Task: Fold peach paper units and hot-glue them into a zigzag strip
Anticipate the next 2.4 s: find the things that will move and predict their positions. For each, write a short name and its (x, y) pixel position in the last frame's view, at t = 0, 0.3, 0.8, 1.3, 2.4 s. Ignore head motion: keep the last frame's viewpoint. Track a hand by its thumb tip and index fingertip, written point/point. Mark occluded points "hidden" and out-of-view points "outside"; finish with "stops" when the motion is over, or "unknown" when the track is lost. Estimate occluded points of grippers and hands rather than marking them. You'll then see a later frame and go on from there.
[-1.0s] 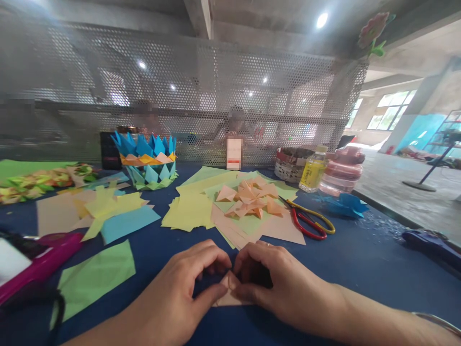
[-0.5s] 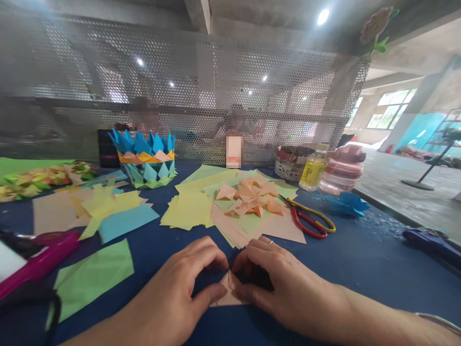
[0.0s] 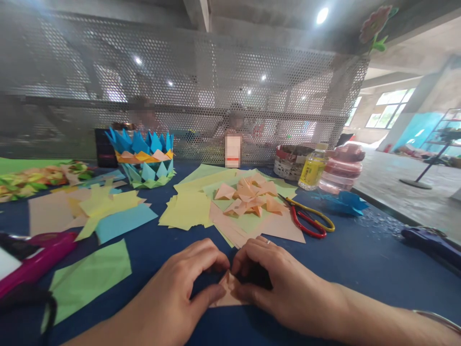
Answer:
left hand: (221, 279)/(227, 280) (221, 280)/(222, 292) (219, 280)/(219, 301) (221, 276)/(227, 293) (209, 283)/(218, 310)
right hand: (240, 288)/(237, 278) (243, 289)/(238, 281) (244, 288)/(234, 295) (244, 285)/(236, 288) (244, 286)/(241, 313)

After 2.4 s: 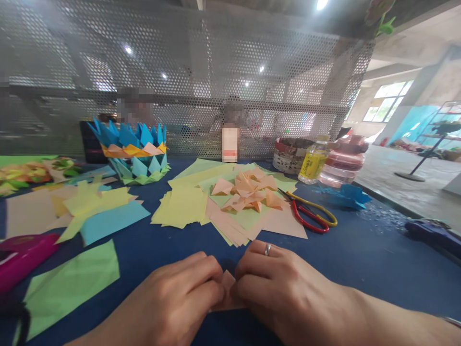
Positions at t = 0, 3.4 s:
folded peach paper unit: (228, 292) (232, 258)
left hand: (206, 286)/(217, 314) (240, 228)/(245, 239)
right hand: (244, 289)/(242, 318) (244, 277)/(248, 246)

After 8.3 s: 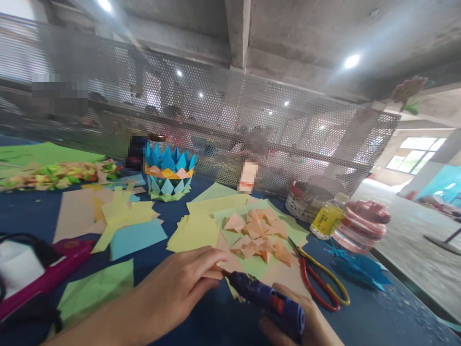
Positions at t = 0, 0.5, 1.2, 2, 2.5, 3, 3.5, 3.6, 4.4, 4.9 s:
folded peach paper unit: (215, 270) (212, 269) (211, 262) (205, 262) (206, 263) (208, 264) (210, 265) (210, 266) (211, 267) (213, 273)
folded peach paper unit: hidden hidden hidden hidden hidden (265, 252) (261, 249) (260, 249) (256, 256) (252, 274)
dark blue hot glue gun: (267, 298) (267, 296) (268, 293) (300, 264) (310, 255) (321, 275) (332, 291) stops
left hand: (217, 275)/(234, 264) (218, 271)/(231, 261) (214, 263)/(227, 255) (213, 271)/(217, 253) (213, 270)/(217, 253) (219, 270)/(223, 255) (220, 271)/(226, 258) (221, 272)/(227, 258) (228, 277)/(230, 260) (233, 287)/(233, 270)

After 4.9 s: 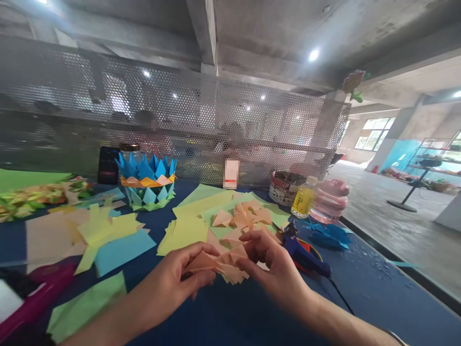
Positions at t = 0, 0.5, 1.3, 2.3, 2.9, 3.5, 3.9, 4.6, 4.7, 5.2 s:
folded peach paper unit: (202, 262) (203, 266) (205, 271) (207, 275) (206, 283) (210, 279) (208, 285) (202, 282) (200, 279) (202, 285)
folded peach paper unit: (235, 255) (230, 264) (229, 273) (229, 280) (227, 285) (230, 283) (230, 285) (229, 283) (229, 280) (229, 284)
left hand: (221, 269)/(221, 256) (223, 275)/(223, 265) (225, 278)/(225, 269) (228, 280)/(225, 280) (228, 279)/(220, 294) (224, 280)/(219, 297) (227, 286)/(225, 294) (225, 280)/(211, 298) (224, 277)/(215, 294) (222, 289)/(219, 276)
right hand: (236, 256)/(240, 243) (233, 265)/(236, 252) (231, 274)/(228, 265) (232, 280)/(226, 278) (234, 287)/(226, 282) (229, 288)/(243, 301) (237, 294)/(249, 299) (225, 290)/(233, 298) (227, 289)/(234, 295) (233, 291)/(242, 300)

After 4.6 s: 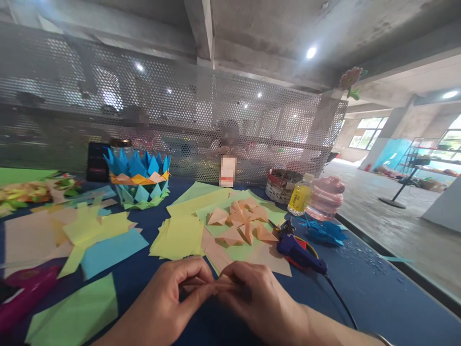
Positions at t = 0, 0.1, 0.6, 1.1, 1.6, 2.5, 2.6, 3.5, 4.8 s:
folded peach paper unit: (196, 283) (194, 279) (196, 286) (195, 288) (197, 291) (182, 271) (179, 270) (181, 267) hidden
folded peach paper unit: (224, 284) (224, 280) (224, 284) (224, 283) (224, 285) (211, 255) (209, 253) (209, 252) (207, 258)
dark blue hot glue gun: (301, 253) (301, 253) (301, 253) (301, 253) (301, 253) (290, 243) (290, 242) (298, 217) (252, 280)
left hand: (220, 280)/(206, 299) (219, 277)/(210, 294) (217, 290)/(214, 277) (217, 293)/(221, 281) (216, 293)/(226, 293) (211, 261)/(205, 276) (208, 261)/(202, 273) (201, 256)/(214, 257) (198, 264)/(214, 262)
right hand: (220, 290)/(229, 298) (222, 289)/(230, 295) (228, 291)/(238, 300) (227, 291)/(240, 300) (226, 292)/(240, 301) (290, 250)/(295, 237) (295, 255)/(300, 241) (293, 227)/(294, 225) (254, 300)/(252, 294)

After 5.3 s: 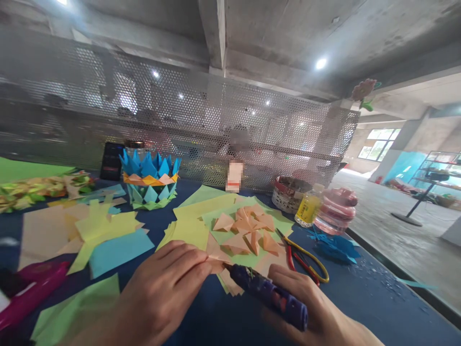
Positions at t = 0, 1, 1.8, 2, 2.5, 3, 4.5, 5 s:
folded peach paper unit: (215, 263) (208, 253) (210, 252) (210, 252) (206, 256) (207, 261) (205, 263) (204, 265)
folded peach paper unit: (236, 245) (236, 245) (236, 245) (236, 243) (232, 234) (222, 250) (220, 263) (222, 265)
dark blue hot glue gun: (269, 294) (310, 252) (327, 285) stops
left hand: (199, 268)/(216, 271) (201, 255)/(214, 257) (202, 253)/(206, 264) (205, 253)/(207, 266) (212, 257)/(203, 269) (215, 261)/(198, 270) (208, 258)/(199, 270) (203, 260)/(193, 276)
right hand: (264, 312)/(266, 311) (316, 266)/(313, 257) (259, 247)/(263, 258) (239, 244)/(251, 257) (238, 237)/(244, 245) (234, 248)/(234, 253) (233, 259)/(230, 266) (226, 268)/(230, 268)

